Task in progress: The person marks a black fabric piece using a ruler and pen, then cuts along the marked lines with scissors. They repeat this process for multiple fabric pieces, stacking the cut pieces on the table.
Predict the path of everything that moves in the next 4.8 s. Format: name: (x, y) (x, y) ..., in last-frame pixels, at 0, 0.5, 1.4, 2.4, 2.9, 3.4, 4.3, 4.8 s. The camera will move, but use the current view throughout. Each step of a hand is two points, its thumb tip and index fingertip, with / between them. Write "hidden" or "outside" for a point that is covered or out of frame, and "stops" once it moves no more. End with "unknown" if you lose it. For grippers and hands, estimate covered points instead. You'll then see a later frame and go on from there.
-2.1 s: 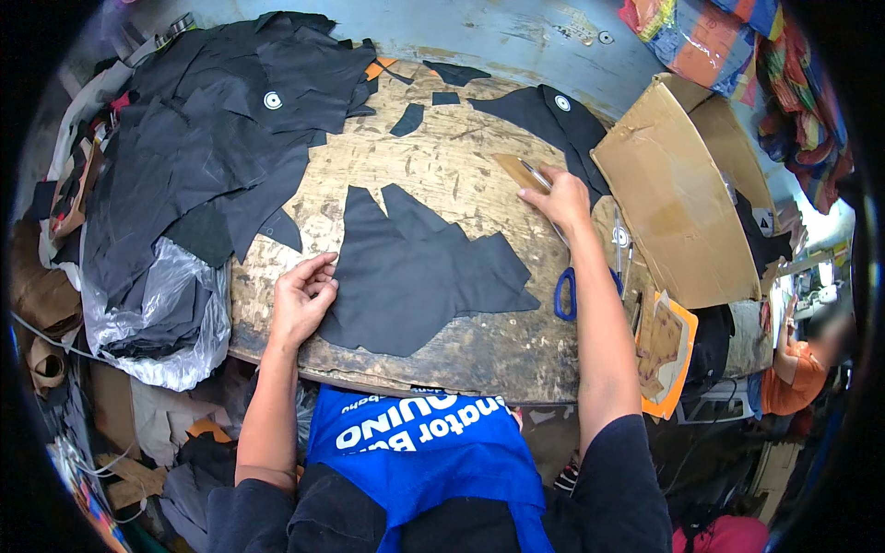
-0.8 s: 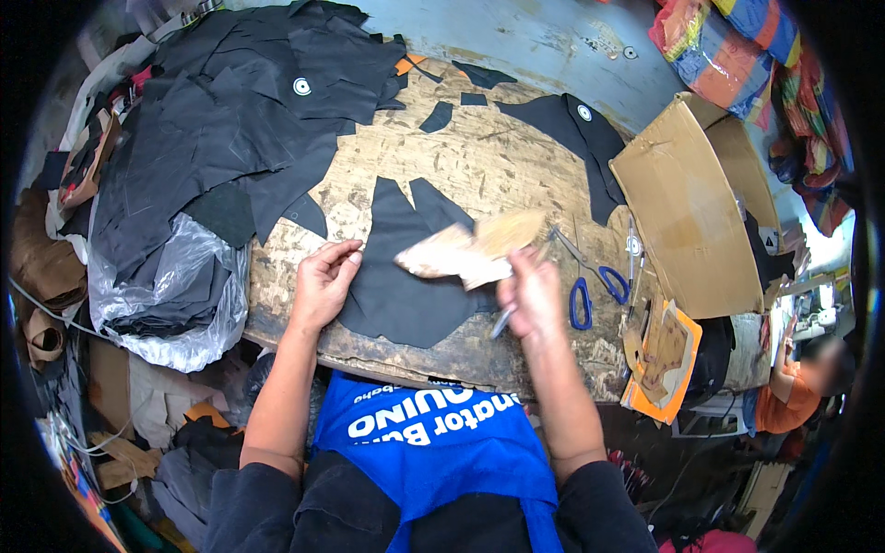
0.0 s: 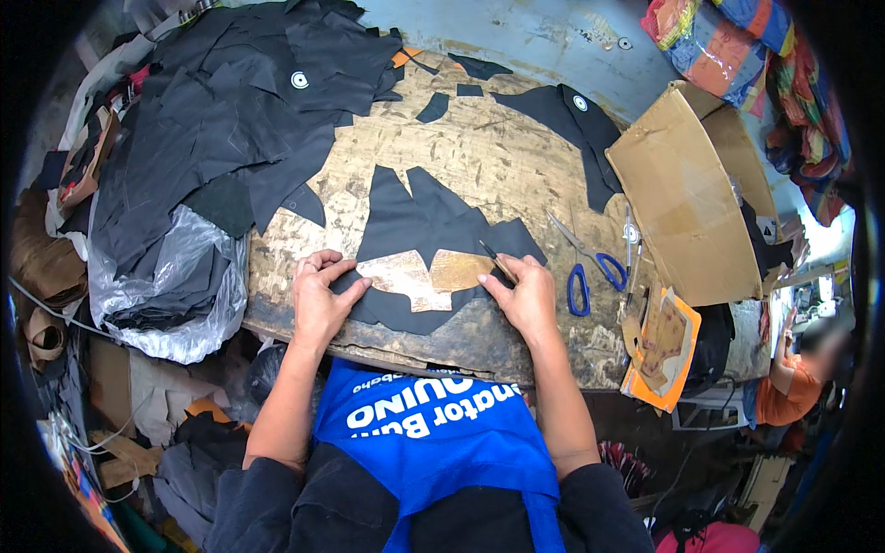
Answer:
brown cardboard pattern template: (426, 279) (428, 279) (426, 274) (407, 268) (468, 267) (469, 266) (416, 273) (419, 273)
clear marking pen: (499, 264) (503, 266) (518, 262) (440, 251) (386, 226) (391, 230) (461, 250) (482, 222)
left hand: (363, 284)/(351, 263) (386, 291)/(373, 265) (505, 345)/(484, 282) (506, 357)/(490, 294) (497, 342)/(495, 296) (494, 339)/(490, 292) (501, 354)/(482, 292) (495, 335)/(475, 283)
right hand: (485, 278)/(497, 256) (483, 282)/(501, 259) (544, 300)/(485, 234) (412, 285)/(423, 286) (361, 254)/(377, 260) (362, 251)/(370, 255) (435, 256)/(441, 254) (452, 235)/(458, 235)

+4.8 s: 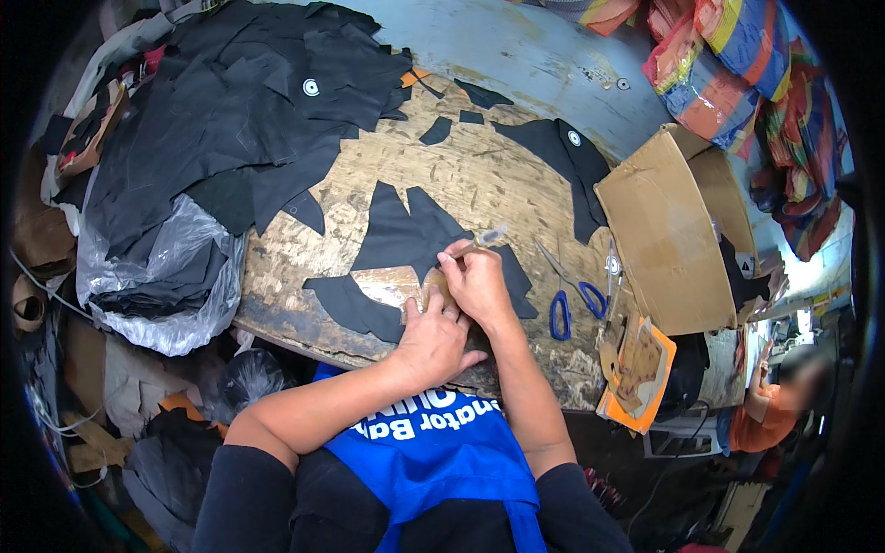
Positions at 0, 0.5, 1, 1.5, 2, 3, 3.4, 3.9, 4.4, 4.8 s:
brown cardboard pattern template: (409, 289) (443, 290) (444, 293) (444, 294) (441, 295) (348, 259) (349, 254) (307, 220) (306, 219) (330, 232)
clear marking pen: (474, 245) (536, 271) (456, 320) (451, 328) (517, 314) (513, 298) (516, 292) (479, 284) (490, 267) (573, 235)
black fabric piece with two prongs: (412, 252) (412, 252) (412, 252) (412, 252) (412, 252) (412, 252) (412, 252) (418, 270) (414, 268) (516, 202)
left hand: (478, 353)/(463, 303) (415, 310)/(459, 285) (417, 301)/(466, 263) (421, 304)/(464, 263) (418, 302)/(460, 262) (336, 279)/(313, 246) (332, 270)/(311, 242) (277, 243)/(270, 224) (278, 243)/(273, 225) (293, 247)/(289, 230)
right hand: (445, 254)/(450, 255) (503, 268)/(502, 275) (445, 313)/(451, 311) (412, 324)/(415, 317) (477, 302)/(479, 301) (472, 284)/(476, 285) (475, 279)/(478, 281) (463, 284)/(486, 263) (483, 258)/(491, 241) (571, 220)/(585, 221)

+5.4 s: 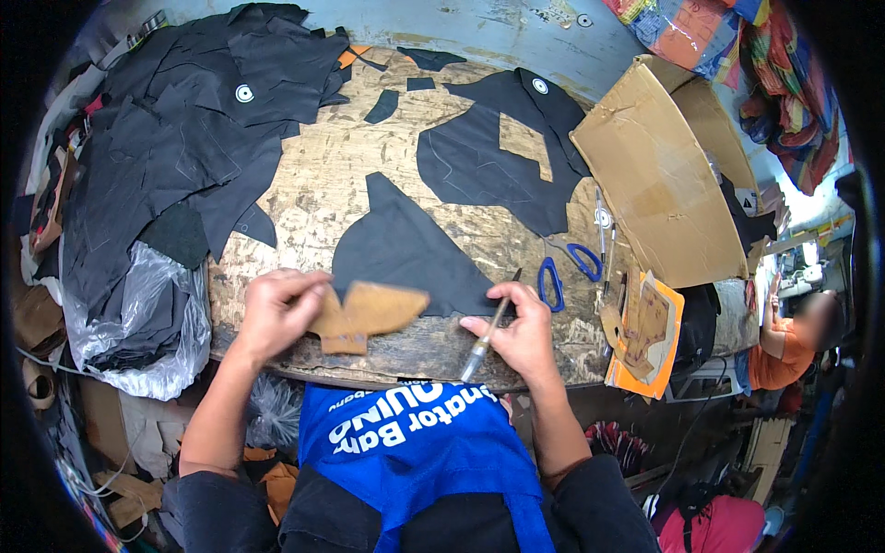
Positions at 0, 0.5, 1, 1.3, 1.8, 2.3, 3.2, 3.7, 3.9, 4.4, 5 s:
brown cardboard pattern template: (357, 315) (445, 262) (396, 278) (402, 281) (393, 269) (392, 260) (390, 279) (390, 273) stops
clear marking pen: (491, 326) (488, 294) (437, 314) (557, 304) (460, 286) (432, 272) (402, 217) (404, 183) (406, 185) (462, 228) (471, 258)
triangular black fabric piece: (398, 256) (386, 253) (342, 280) stops
left hand: (314, 288)/(324, 277) (360, 269)/(328, 242) (366, 311)/(358, 283) (455, 374)/(458, 329) (454, 381)/(441, 328) (456, 384)/(444, 331) (454, 375)/(449, 316) (449, 375)/(447, 319) stops
right hand: (465, 323)/(487, 299) (473, 285)/(486, 266) (432, 301)/(444, 282) (511, 281)/(502, 273) (413, 309)/(415, 302) (395, 313)/(407, 314) (373, 258)/(381, 254) (369, 209)/(376, 206) (370, 205)/(378, 204) (418, 237)/(424, 238) (431, 264)/(436, 263)

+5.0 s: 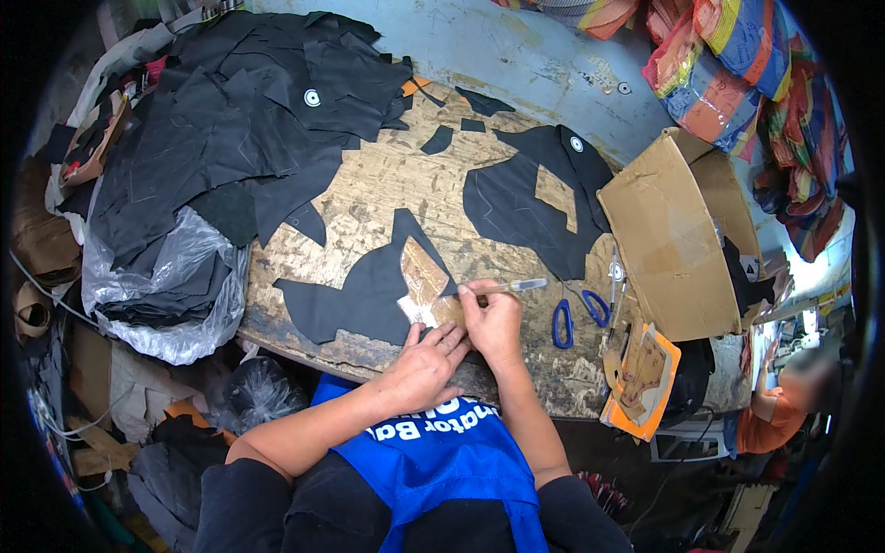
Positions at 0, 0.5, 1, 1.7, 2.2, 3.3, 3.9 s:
brown cardboard pattern template: (426, 289) (429, 293) (429, 280) (439, 298) (410, 311) (434, 300) (434, 297)
clear marking pen: (498, 289) (513, 348) (462, 330) (508, 339) (521, 326) (497, 362) (521, 319)
left hand: (456, 391)/(465, 342) (456, 389)/(465, 343) (426, 269)/(437, 271) (426, 275)/(435, 272) (408, 346)/(406, 295) (403, 301)/(404, 278) (419, 323)/(410, 281)
right hand: (462, 289)/(465, 289) (483, 336)/(489, 337) (421, 333)/(426, 324) (471, 343)/(475, 341) (478, 320)/(481, 323) (466, 343)/(481, 326) (481, 307)/(481, 296)

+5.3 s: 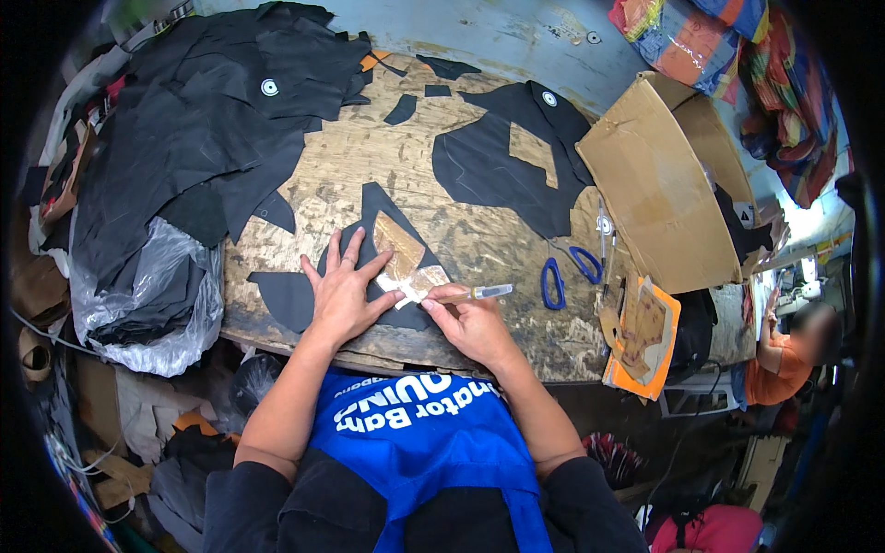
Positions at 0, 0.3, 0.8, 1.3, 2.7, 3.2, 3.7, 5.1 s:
brown cardboard pattern template: (408, 267) (410, 269) (413, 273) (384, 288) (387, 266) (497, 239) (487, 237) (487, 237)
clear marking pen: (467, 294) (477, 295) (504, 284) (502, 290) (506, 257) (518, 231) stops
triangular black fabric piece: (389, 268) (389, 268) (389, 268) (389, 268) (389, 268) (389, 268) (393, 274) (405, 247)
blue-handled scissors: (560, 256) (560, 256) (560, 256) (560, 256) (560, 256) (560, 256) (563, 277) (565, 289)
right hand: (431, 303)/(433, 302) (445, 310)/(447, 308) (474, 298)/(476, 300) (461, 285)/(457, 289) (473, 283)/(480, 305) (539, 252)/(549, 259) (574, 298)/(579, 288) (561, 322)/(587, 295)

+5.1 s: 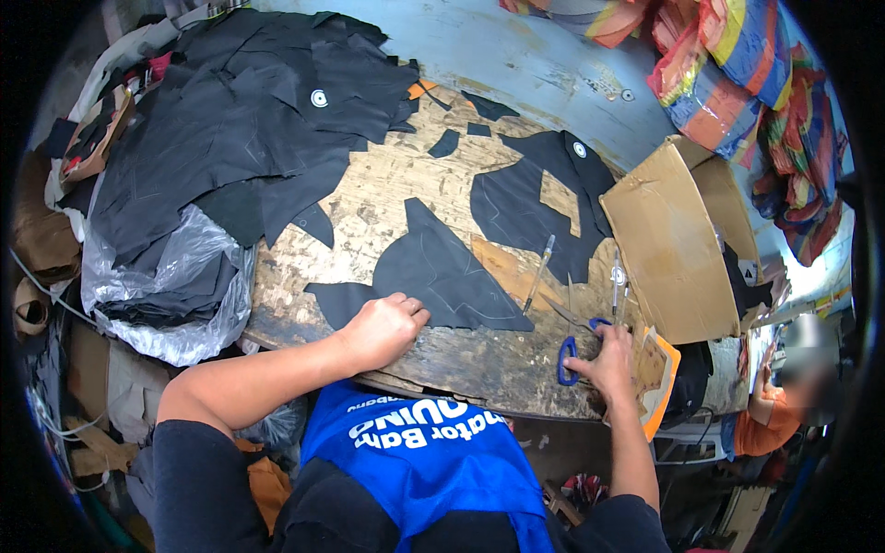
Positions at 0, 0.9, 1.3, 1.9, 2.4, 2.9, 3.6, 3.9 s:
black fabric piece with two prongs: (524, 217) (524, 217) (524, 217) (524, 217) (524, 217) (524, 217) (524, 217) (547, 220)
triangular black fabric piece: (437, 276) (438, 275) (438, 275) (439, 281) (443, 288) (441, 287) (450, 307) (450, 307)
blue-handled scissors: (575, 332) (589, 338) (505, 372) (485, 361) (460, 323) (450, 310) (569, 340) (526, 354)
left hand: (405, 336)/(420, 315) (407, 331)/(408, 312) (426, 325)/(426, 310) (424, 329)/(427, 321) (423, 333)/(423, 328) (418, 340)/(420, 337) (462, 237)/(419, 212) (515, 203)/(495, 198)
right hand: (569, 362)/(596, 339) (591, 367)/(597, 363) (500, 407)/(502, 413) (470, 396)/(493, 403) (434, 363)/(464, 377) (416, 339)/(457, 359) (537, 361)/(553, 382) (491, 382)/(505, 392)

